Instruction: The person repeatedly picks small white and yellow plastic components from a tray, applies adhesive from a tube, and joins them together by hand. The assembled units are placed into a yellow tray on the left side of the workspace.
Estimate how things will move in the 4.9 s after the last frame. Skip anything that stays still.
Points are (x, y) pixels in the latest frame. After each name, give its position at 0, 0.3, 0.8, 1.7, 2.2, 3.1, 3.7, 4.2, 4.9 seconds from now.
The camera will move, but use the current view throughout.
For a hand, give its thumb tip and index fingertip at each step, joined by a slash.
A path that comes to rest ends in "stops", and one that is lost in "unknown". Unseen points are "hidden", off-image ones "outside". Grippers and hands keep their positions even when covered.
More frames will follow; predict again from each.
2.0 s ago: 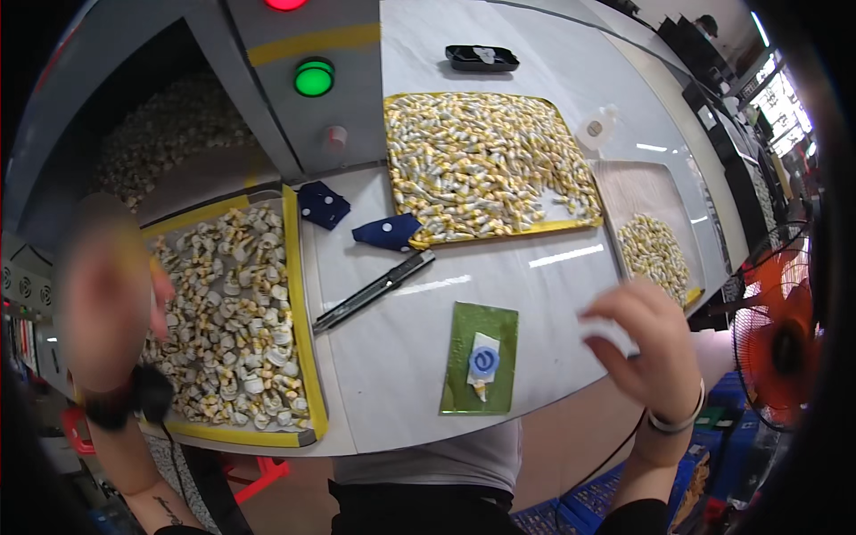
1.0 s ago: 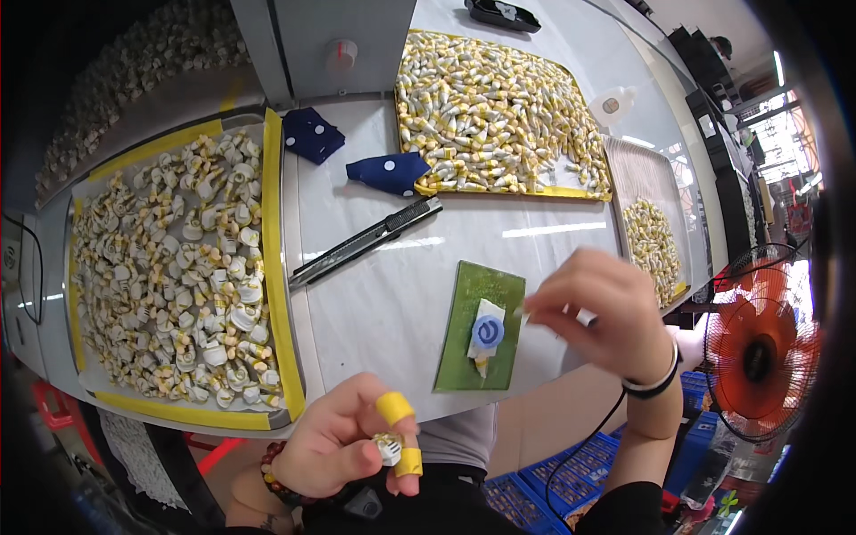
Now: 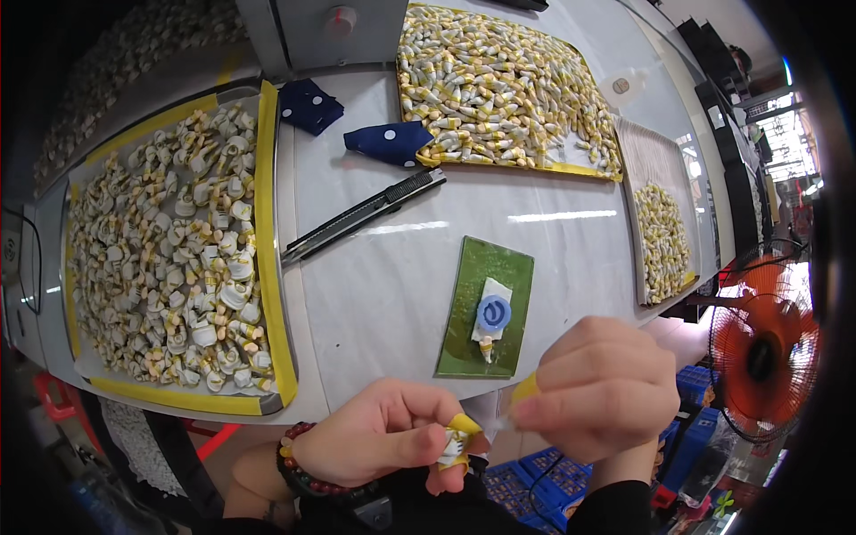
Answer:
white and yellow figurine body: (451, 445) (455, 452) (463, 468) (462, 467) (472, 441) (409, 464) (412, 460) (399, 473) (423, 470)
white and yellow figurine limb: (499, 425) (466, 429) (471, 439) (475, 449) (486, 444) (419, 481) (422, 482) (420, 495) (452, 486)
left hand: (429, 434)/(474, 442) (435, 432)/(470, 452) (451, 448)/(473, 462) (449, 447)/(484, 468) (464, 469)/(480, 420) (419, 497)/(423, 438) (409, 500)/(425, 435) (403, 510)/(408, 450) (446, 504)/(428, 459)
right hand: (524, 412)/(518, 397) (488, 436)/(481, 436) (496, 450)/(481, 446) (476, 430)/(487, 432) (488, 437)/(496, 429) (699, 243)/(704, 226) (682, 255)/(684, 244) (529, 342)/(528, 324) (527, 356)/(521, 336)

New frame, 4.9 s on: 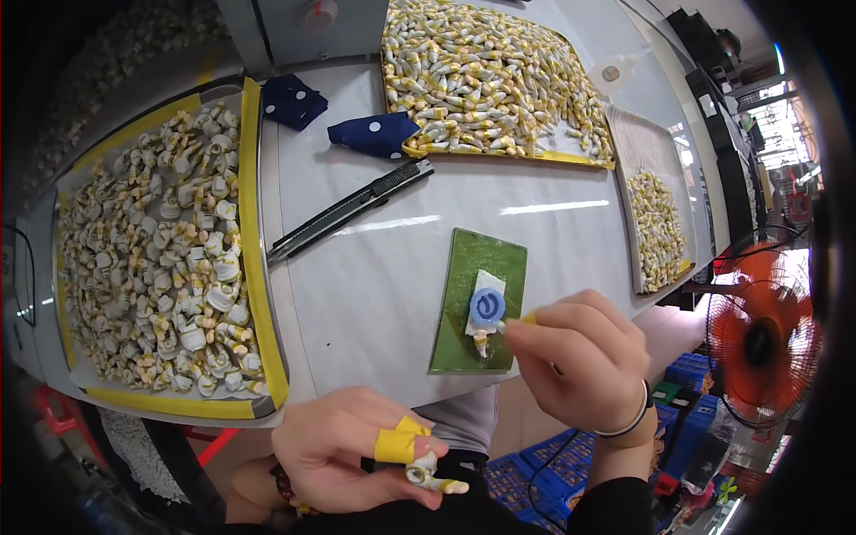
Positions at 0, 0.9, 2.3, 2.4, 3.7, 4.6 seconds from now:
white and yellow figurine body: (421, 471) (453, 477) (445, 463) (446, 463) (387, 497) hidden
white and yellow figurine limb: (452, 487) (478, 491) (464, 489) (465, 488) (405, 518) hidden
short white and yellow figurine limb: (503, 326) (468, 468) (451, 472) (453, 471) hidden hidden
left hand: (446, 504)/(426, 460) (462, 490)/(452, 460) (443, 489)/(455, 456) (443, 488)/(455, 456) (373, 502)/(371, 471) (83, 132)/(84, 120)
right hand: (525, 350)/(518, 330) (472, 462)/(504, 460) (472, 481)/(466, 462) (471, 482)/(467, 463) (471, 507)/(489, 474) (578, 422)/(593, 400)

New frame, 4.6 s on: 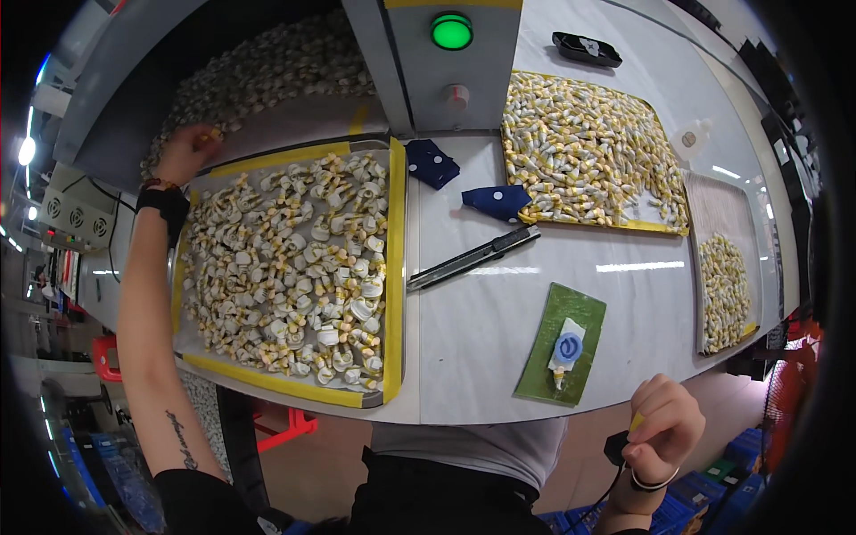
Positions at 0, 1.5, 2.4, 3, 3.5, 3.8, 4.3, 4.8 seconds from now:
white and yellow figurine body: hidden (469, 449) (511, 444) (524, 448) (537, 451) (531, 459) (511, 469) (498, 460)
white and yellow figurine limb: hidden (587, 356) (533, 437) (545, 446) (555, 453) (553, 468) (525, 486) (512, 476)
left hand: (214, 144)/(214, 133) (435, 456)/(497, 440) (502, 433)/(517, 443) (509, 439)/(524, 442) (527, 486)/(536, 438) (527, 482)/(538, 436) (516, 487)/(524, 453) (505, 487)/(506, 445)
right hand: (621, 452)/(638, 437) (611, 370)/(599, 352) (548, 435)/(547, 429) (541, 451)/(536, 436) (551, 449)/(566, 439) (561, 467)/(571, 460) (771, 323)/(774, 320) (718, 269)/(720, 259)

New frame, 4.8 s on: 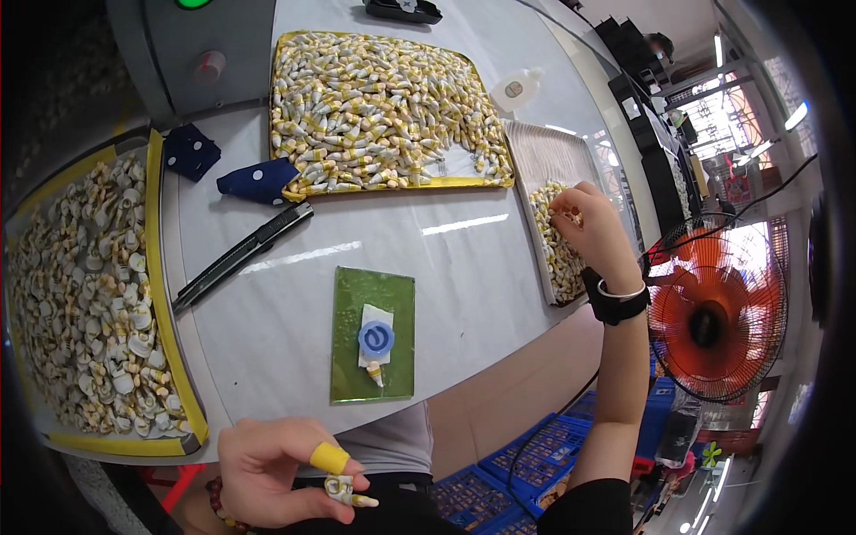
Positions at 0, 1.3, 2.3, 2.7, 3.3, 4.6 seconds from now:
white and yellow figurine body: (338, 488) (345, 487) (366, 498) (356, 487) (349, 483) (375, 487)
white and yellow figurine limb: (364, 502) (374, 500) (386, 506) (381, 497) (368, 506) (391, 508)
short white and yellow figurine limb: hidden (400, 381) (374, 487) (374, 477) (354, 491) (383, 490)
left hand: (359, 517)/(343, 466) (364, 515)/(343, 465) (376, 502)/(344, 484) (378, 487)/(353, 460) (353, 508)/(359, 481) (365, 516)/(363, 493)
right hand: (559, 218)/(561, 208) (426, 389)/(416, 375) (391, 490)/(390, 481) (385, 483)/(390, 476) (376, 501)/(363, 487) (379, 514)/(375, 491)

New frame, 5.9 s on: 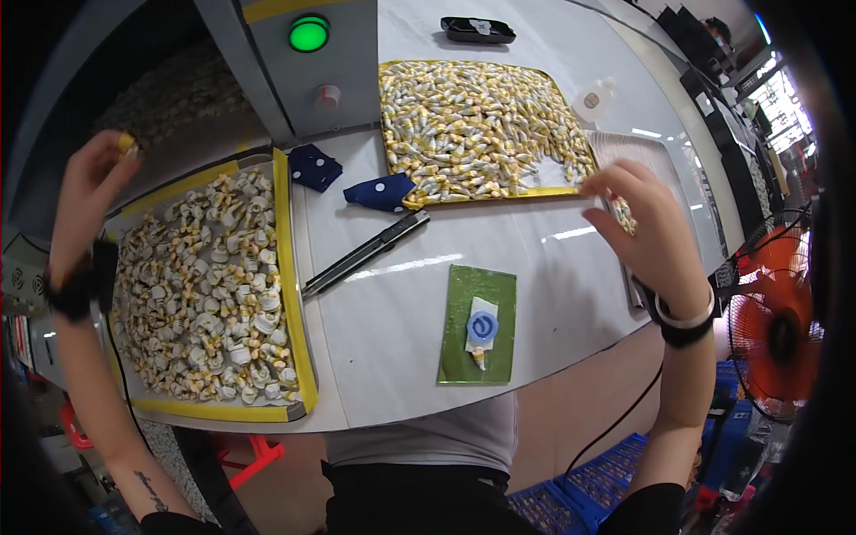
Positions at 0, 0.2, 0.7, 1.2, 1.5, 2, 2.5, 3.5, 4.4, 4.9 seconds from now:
white and yellow figurine body: (135, 151) (239, 523) (353, 503) (407, 447) (415, 451) (432, 433) (449, 434) (458, 445) (474, 419) (467, 445)
white and yellow figurine limb: hidden hidden hidden (503, 324) (495, 341) (478, 377) (454, 421) (462, 429) (489, 425) (486, 458)
left hand: (142, 165)/(140, 152) (230, 514)/(223, 465) (326, 522)/(372, 501) (386, 462)/(433, 432) (389, 464)/(438, 439) (409, 427)/(450, 433) (433, 419)/(452, 435) (443, 423)/(464, 439) (462, 431)/(485, 405) (464, 468)/(471, 432)
right hand: (597, 214)/(598, 198) (545, 172)/(543, 159) (563, 268)/(553, 267) (538, 336)/(521, 321) (523, 337)/(508, 316) (522, 349)/(511, 333) (481, 437)/(462, 419) (483, 443)/(465, 430) (493, 422)/(498, 421) (541, 425)/(531, 418)

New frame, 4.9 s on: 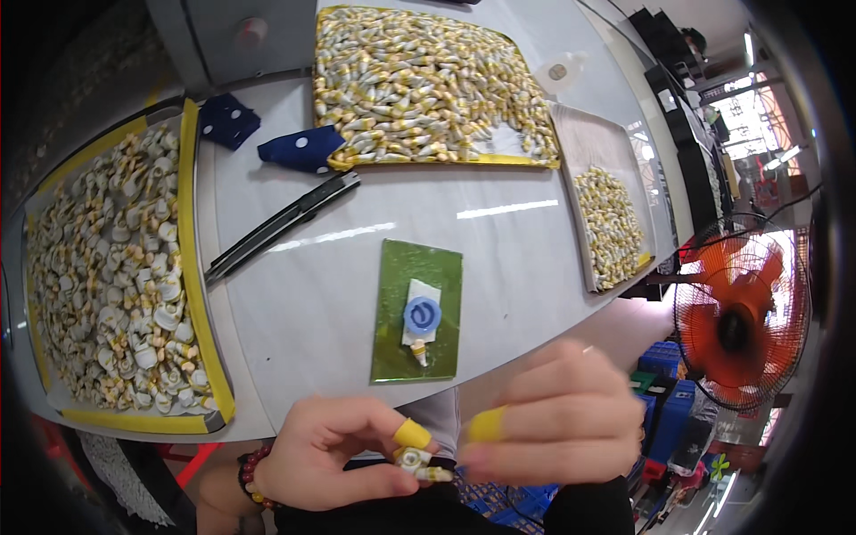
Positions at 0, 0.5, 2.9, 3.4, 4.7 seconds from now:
white and yellow figurine body: (412, 460) (387, 461) (380, 479) (400, 482) (391, 463)
white and yellow figurine limb: (437, 475) (403, 471) (413, 489) (429, 490) (400, 486)
short white and yellow figurine limb: hidden hidden (452, 395) (411, 469) (379, 473)
left hand: (413, 489)/(415, 443) (373, 483)/(398, 446) (392, 506)/(379, 459) (409, 496)/(403, 465) (392, 485)/(391, 446)
right hand: (503, 443)/(493, 440) (596, 201)/(589, 184) (473, 378)/(461, 367) (412, 462)/(426, 466) (427, 473)/(415, 461)

